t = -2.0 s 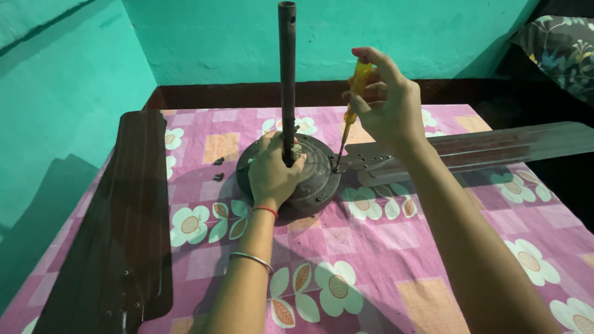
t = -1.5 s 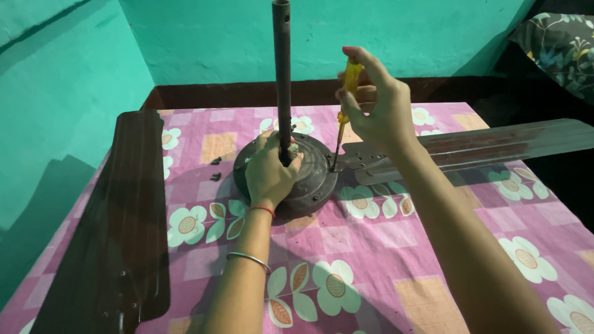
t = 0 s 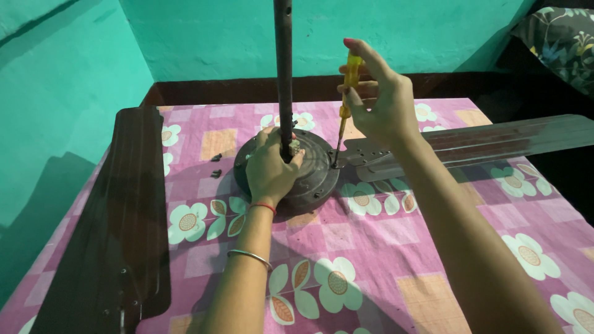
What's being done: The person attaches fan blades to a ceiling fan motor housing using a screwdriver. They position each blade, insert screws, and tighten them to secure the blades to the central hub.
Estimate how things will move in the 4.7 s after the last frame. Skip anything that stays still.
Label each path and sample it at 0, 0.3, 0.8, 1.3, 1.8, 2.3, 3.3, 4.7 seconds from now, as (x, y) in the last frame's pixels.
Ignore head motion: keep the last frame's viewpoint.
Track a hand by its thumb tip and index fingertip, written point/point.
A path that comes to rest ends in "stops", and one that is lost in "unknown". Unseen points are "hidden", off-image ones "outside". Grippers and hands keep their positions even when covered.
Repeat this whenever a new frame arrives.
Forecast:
left hand: (301, 153)/(292, 139) (302, 153)/(291, 139) (301, 153)/(292, 139) (301, 152)/(291, 138) (300, 153)/(291, 139) (301, 153)/(292, 140) (303, 152)/(291, 134) (362, 93)/(352, 50)
right hand: (347, 90)/(347, 39) (350, 90)/(357, 39) (353, 92)/(358, 40) (347, 92)/(350, 43) (350, 91)/(353, 41) (345, 91)/(350, 44) (337, 91)/(339, 44) (341, 167)/(340, 157)

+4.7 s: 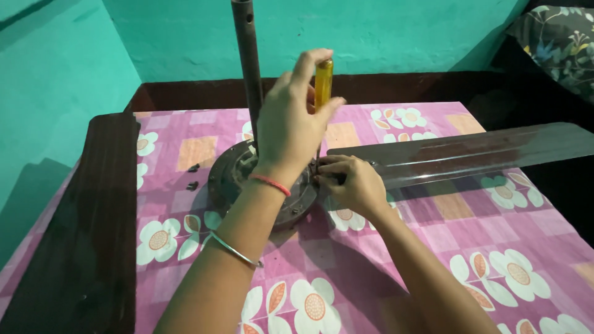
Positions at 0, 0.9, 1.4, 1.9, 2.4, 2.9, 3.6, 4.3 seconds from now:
left hand: (334, 106)/(321, 62) (350, 89)/(351, 43) (338, 97)/(331, 56) (347, 85)/(346, 41) (346, 96)/(347, 46) (335, 101)/(329, 47) (336, 101)/(320, 48) (339, 98)/(330, 43)

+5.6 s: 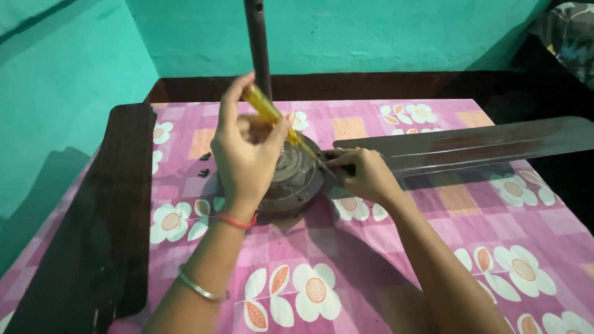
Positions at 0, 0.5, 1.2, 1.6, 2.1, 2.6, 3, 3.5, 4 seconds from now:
yellow-handled screwdriver: (289, 133) (296, 237) (271, 248) stops
left hand: (288, 118)/(251, 76) (287, 243)/(277, 229) (231, 183)/(226, 177) (225, 163)/(226, 171) (229, 168)/(232, 185) (228, 172)/(230, 181) (224, 172)/(228, 173) (229, 172)/(235, 176) (229, 173)/(235, 170)
right hand: (338, 175)/(325, 161) (339, 170)/(325, 161) (296, 200)/(303, 197) (305, 193)/(321, 203) (322, 174)/(318, 181) (321, 177)/(316, 177) (318, 180)/(312, 181) (319, 180)/(312, 181) (323, 179)/(323, 163)

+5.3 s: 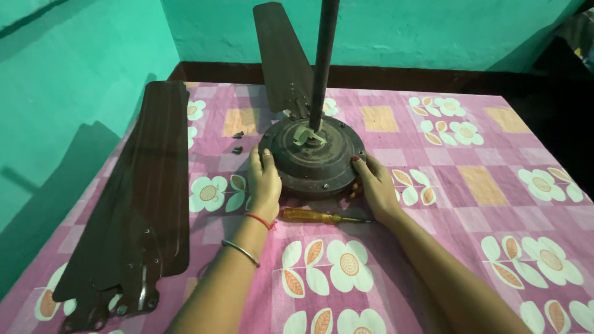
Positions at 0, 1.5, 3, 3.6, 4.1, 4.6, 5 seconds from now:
dark brown fan blade: (161, 175) (161, 175) (163, 176) (154, 168) (122, 91) (378, 50) (424, 130)
left hand: (267, 151)/(263, 143) (262, 155)/(252, 146) (198, 175)/(141, 166) (194, 170)/(132, 163) (185, 135)/(59, 98) (349, 134)/(318, 2) (392, 177)/(456, 85)
right hand: (357, 159)/(349, 154) (360, 161)/(352, 160) (216, 191)/(209, 167) (201, 194)/(197, 170) (227, 130)/(186, 88) (316, 127)/(289, 2) (393, 164)/(412, 75)

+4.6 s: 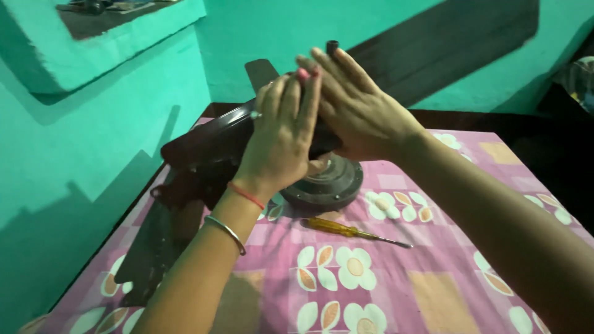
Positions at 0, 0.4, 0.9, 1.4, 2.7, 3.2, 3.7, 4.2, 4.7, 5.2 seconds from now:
dark brown fan blade: (348, 97) (382, 154) (427, 202) (465, 204) (481, 216) (477, 216) (483, 215) (487, 212) (477, 212) (477, 212)
left hand: (342, 155)/(313, 71) (382, 193)/(418, 120) (394, 227)/(435, 169) (423, 202)/(426, 187) (359, 210)/(362, 177) (349, 197)/(352, 180) (351, 196)/(353, 182) (352, 194)/(343, 183) (238, 180)/(231, 173) (242, 187)/(236, 172)
right hand: (318, 150)/(298, 69) (383, 183)/(391, 114) (444, 229)/(448, 165) (451, 208)/(441, 180) (421, 218)/(409, 184) (413, 211)/(400, 181) (414, 211)/(398, 181) (389, 217)/(377, 176) (280, 185)/(270, 171) (261, 174)/(257, 177)

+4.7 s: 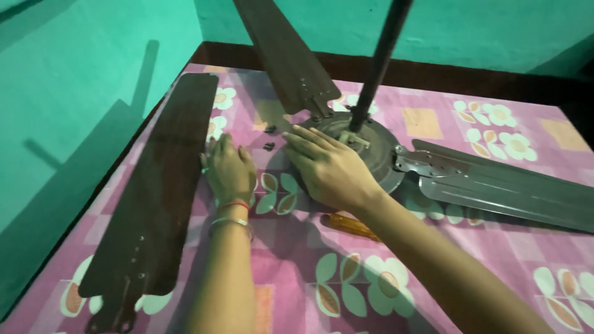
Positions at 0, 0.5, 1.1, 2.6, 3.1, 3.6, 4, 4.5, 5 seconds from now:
dark brown fan blade: (506, 188) (506, 188) (506, 188) (506, 188) (506, 188) (511, 203) (508, 200) stops
small dark screw: (268, 147) (265, 149) (260, 151) (437, 157) (401, 150) (399, 151) stops
left hand: (244, 150)/(235, 139) (247, 157)/(240, 138) (245, 157)/(240, 139) (370, 169)/(369, 162) (427, 211)/(420, 203) (422, 194)/(432, 187) (421, 191)/(434, 193) (425, 194)/(435, 195) (430, 234)/(427, 227)
right hand: (303, 168)/(290, 148) (272, 143)/(266, 146) (271, 147)/(266, 147) (439, 160)/(444, 144) (409, 153)/(409, 146) (406, 155)/(403, 145) (406, 154)/(400, 146) (408, 155)/(400, 145) (402, 153)/(402, 144)

